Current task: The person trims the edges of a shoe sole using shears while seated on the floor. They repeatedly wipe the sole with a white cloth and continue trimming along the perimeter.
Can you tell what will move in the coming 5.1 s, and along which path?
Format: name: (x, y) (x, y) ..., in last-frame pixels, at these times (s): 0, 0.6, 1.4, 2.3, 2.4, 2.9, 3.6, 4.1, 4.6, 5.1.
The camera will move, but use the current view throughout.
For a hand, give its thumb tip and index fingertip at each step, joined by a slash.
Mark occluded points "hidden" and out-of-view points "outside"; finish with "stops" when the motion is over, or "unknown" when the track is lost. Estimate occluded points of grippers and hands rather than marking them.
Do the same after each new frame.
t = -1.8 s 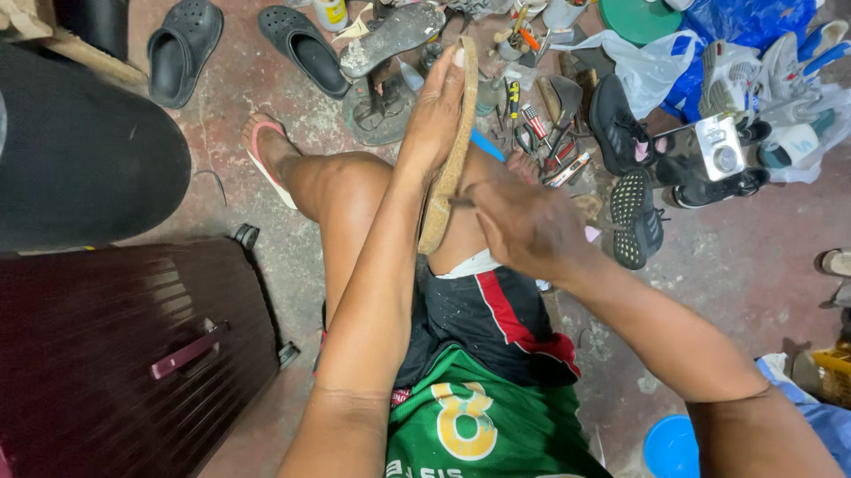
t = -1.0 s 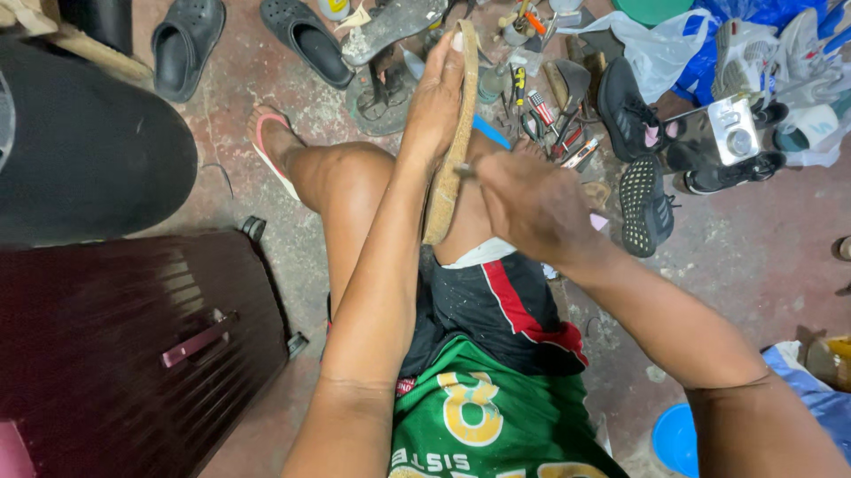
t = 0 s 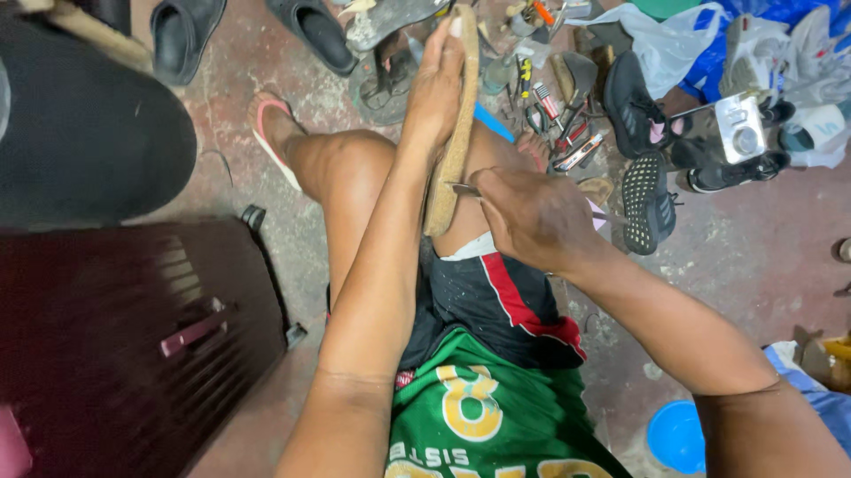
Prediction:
tan cork shoe sole: (456, 126) (454, 124) (453, 124) (393, 140) (382, 143) (372, 149) (405, 151) (381, 157) stops
dark metal shears: (469, 191) (474, 193) (501, 185) (476, 160) (446, 154) (426, 123) (460, 107) (470, 164) (459, 162) (434, 212)
left hand: (453, 41)/(449, 18) (448, 34)/(448, 16) (446, 31)/(443, 6) (327, 71)/(322, 41) (312, 78)/(303, 44) (313, 90)/(307, 56) (364, 87)/(358, 60) (376, 102)/(384, 90) (325, 76)/(323, 53) (332, 84)/(340, 68)
right hand: (485, 196)/(487, 189) (489, 200)/(489, 190) (509, 193)/(509, 180) (423, 208)/(436, 145) (401, 211)/(411, 137) (368, 179)/(398, 113) (406, 137)/(438, 88) (453, 126)/(460, 138) (422, 183)/(412, 142) (427, 226)/(378, 184)

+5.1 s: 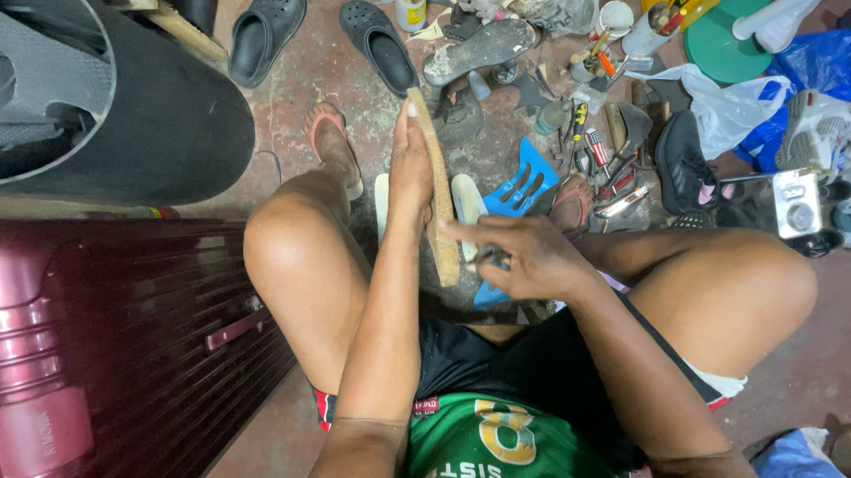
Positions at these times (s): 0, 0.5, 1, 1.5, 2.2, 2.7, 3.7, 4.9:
tan cork shoe sole: (437, 186) (463, 200) (460, 200) (426, 186) (458, 132) (436, 129) (453, 120) hidden
dark metal shears: (492, 256) (518, 195) (499, 196) (526, 220) (533, 198) (543, 228) (590, 193) (734, 356)
left hand: (408, 116)/(415, 101) (462, 124)/(457, 95) (454, 130)/(450, 103) (429, 125)/(430, 90) (461, 142)/(436, 88) (359, 127)/(455, 79) (446, 129)/(459, 87) unknown
right hand: (482, 268)/(442, 221) (509, 201)/(517, 187) (500, 210)/(499, 198) (501, 210)/(511, 197) (483, 211)/(523, 188) (511, 230)/(532, 199) (560, 190)/(567, 195) (717, 343)/(735, 348)

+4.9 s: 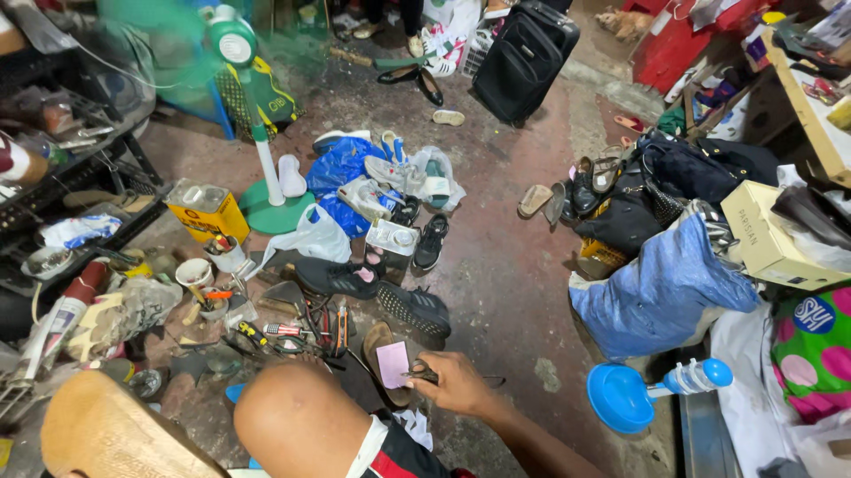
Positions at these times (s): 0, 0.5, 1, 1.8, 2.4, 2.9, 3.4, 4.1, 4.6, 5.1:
tan cork shoe sole with pink tag: (388, 364) (388, 364) (388, 364) (388, 364) (388, 364) (388, 364) (384, 355) (366, 335) (293, 348) (229, 441)
dark metal shears: (425, 374) (429, 407) (434, 425) hidden hidden (376, 387) (376, 318) (382, 289) (310, 304) (341, 336)
right hand: (410, 383)/(422, 369) (424, 424)/(431, 406) (435, 449)/(440, 427) (413, 362)/(411, 356) (427, 386)/(428, 383) (354, 385)/(360, 385) (353, 317)/(359, 305) (362, 296)/(363, 296) (291, 305)/(290, 301) (313, 335)/(327, 328)

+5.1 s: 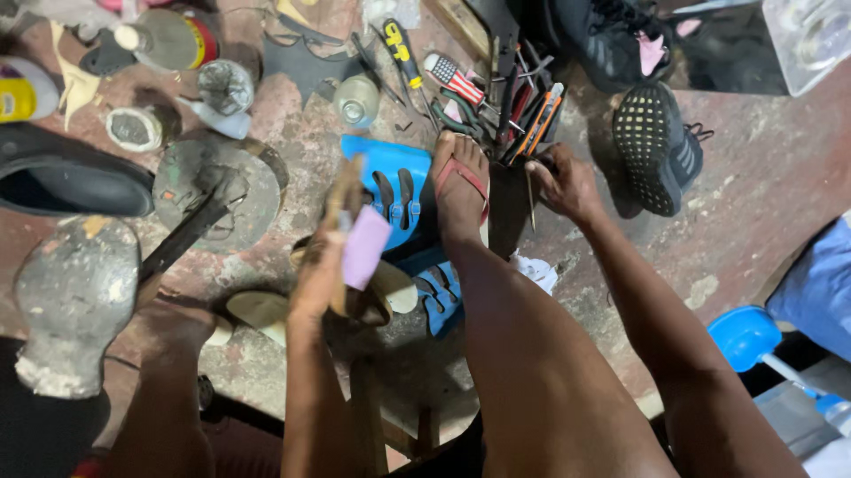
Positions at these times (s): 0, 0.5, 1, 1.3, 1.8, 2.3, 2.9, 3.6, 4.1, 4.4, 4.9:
tan cork shoe sole with pink tag: (344, 232) (305, 208) (322, 205) (332, 197) (299, 191) stops
dark metal shears: (545, 166) (542, 163) (564, 184) stops
white cloth: (535, 274) (535, 274) (523, 278) (522, 268) (499, 215) (479, 208) (463, 204) (488, 175) (437, 84) (426, 142) (417, 134)
small clear glass bottle: (356, 101) (356, 101) (356, 101) (356, 101) (356, 101) (356, 101) (356, 101) (366, 100) (398, 161) (396, 169) (384, 162)
left hand: (338, 231)/(343, 219) (296, 191)/(287, 183) (303, 193)/(287, 181) (316, 212)/(283, 204) (481, 204)/(473, 180) (450, 186)/(460, 184) (445, 196)/(436, 188) (387, 112)/(338, 51) (408, 188)/(378, 141) (406, 201)/(372, 165) (397, 191)/(362, 158)
right hand: (514, 154)/(537, 146) (547, 162)/(554, 155) (532, 262)/(539, 247) (524, 255)/(530, 241) (485, 204)/(487, 196) (464, 191)/(463, 187) (437, 184)/(430, 177) (468, 145)/(470, 136) (402, 132)/(387, 117) (406, 135)/(382, 119) (398, 125)/(375, 111)

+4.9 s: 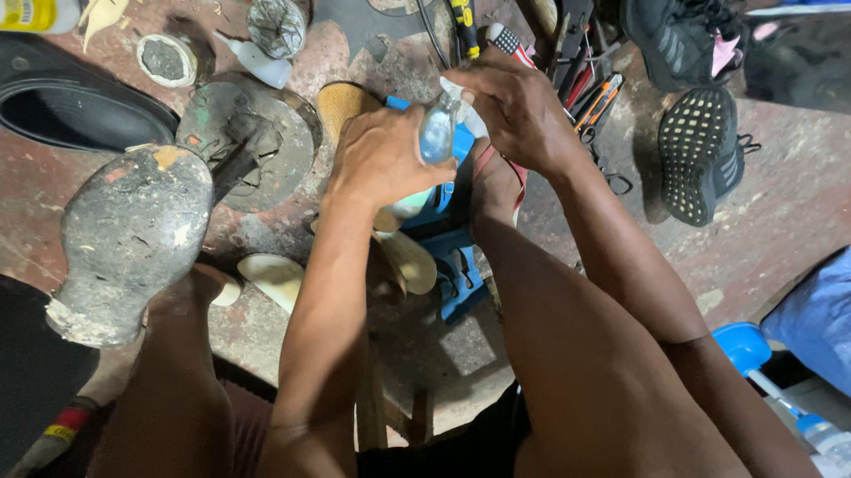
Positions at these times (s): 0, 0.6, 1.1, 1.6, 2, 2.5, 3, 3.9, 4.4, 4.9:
tan cork shoe sole with pink tag: (343, 113) (343, 113) (383, 157) (410, 375) hidden hidden outside hidden hidden hidden
white cloth: (465, 109) (558, 138) (581, 240) (693, 320) outside outside outside hidden hidden hidden
small clear glass bottle: (436, 133) (427, 68) (415, 64) (415, 64) (415, 64) (415, 64) (415, 64) hidden hidden hidden
left hand: (452, 166)/(417, 126) (441, 90)/(407, 21) (415, 183)/(343, 147) (389, 326)/(359, 242) outside unknown
right hand: (470, 94)/(451, 74) (607, 135)/(599, 118) (624, 250)/(613, 235) (703, 320)/(693, 298) outside unknown

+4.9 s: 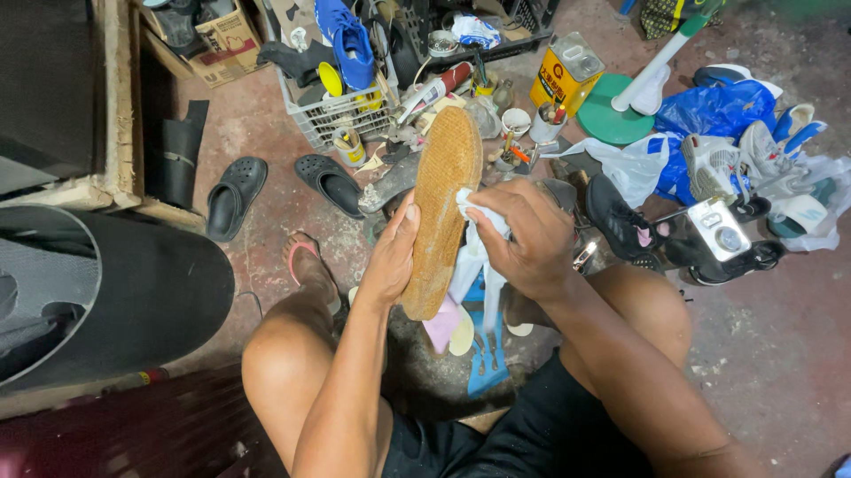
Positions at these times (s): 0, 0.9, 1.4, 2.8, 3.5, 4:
white cloth: (479, 250) (461, 278) (455, 293) (675, 334) (596, 430) (596, 430)
left hand: (413, 206)/(438, 184) (407, 209)/(432, 191) (400, 209)/(424, 190) (405, 201)/(431, 197) (437, 201)/(459, 183) (438, 225)/(468, 221)
right hand: (468, 212)/(477, 198) (456, 246)/(452, 230) (443, 273)/(426, 252) (667, 285)/(680, 272) (598, 279)/(614, 272) (596, 276)/(606, 268)

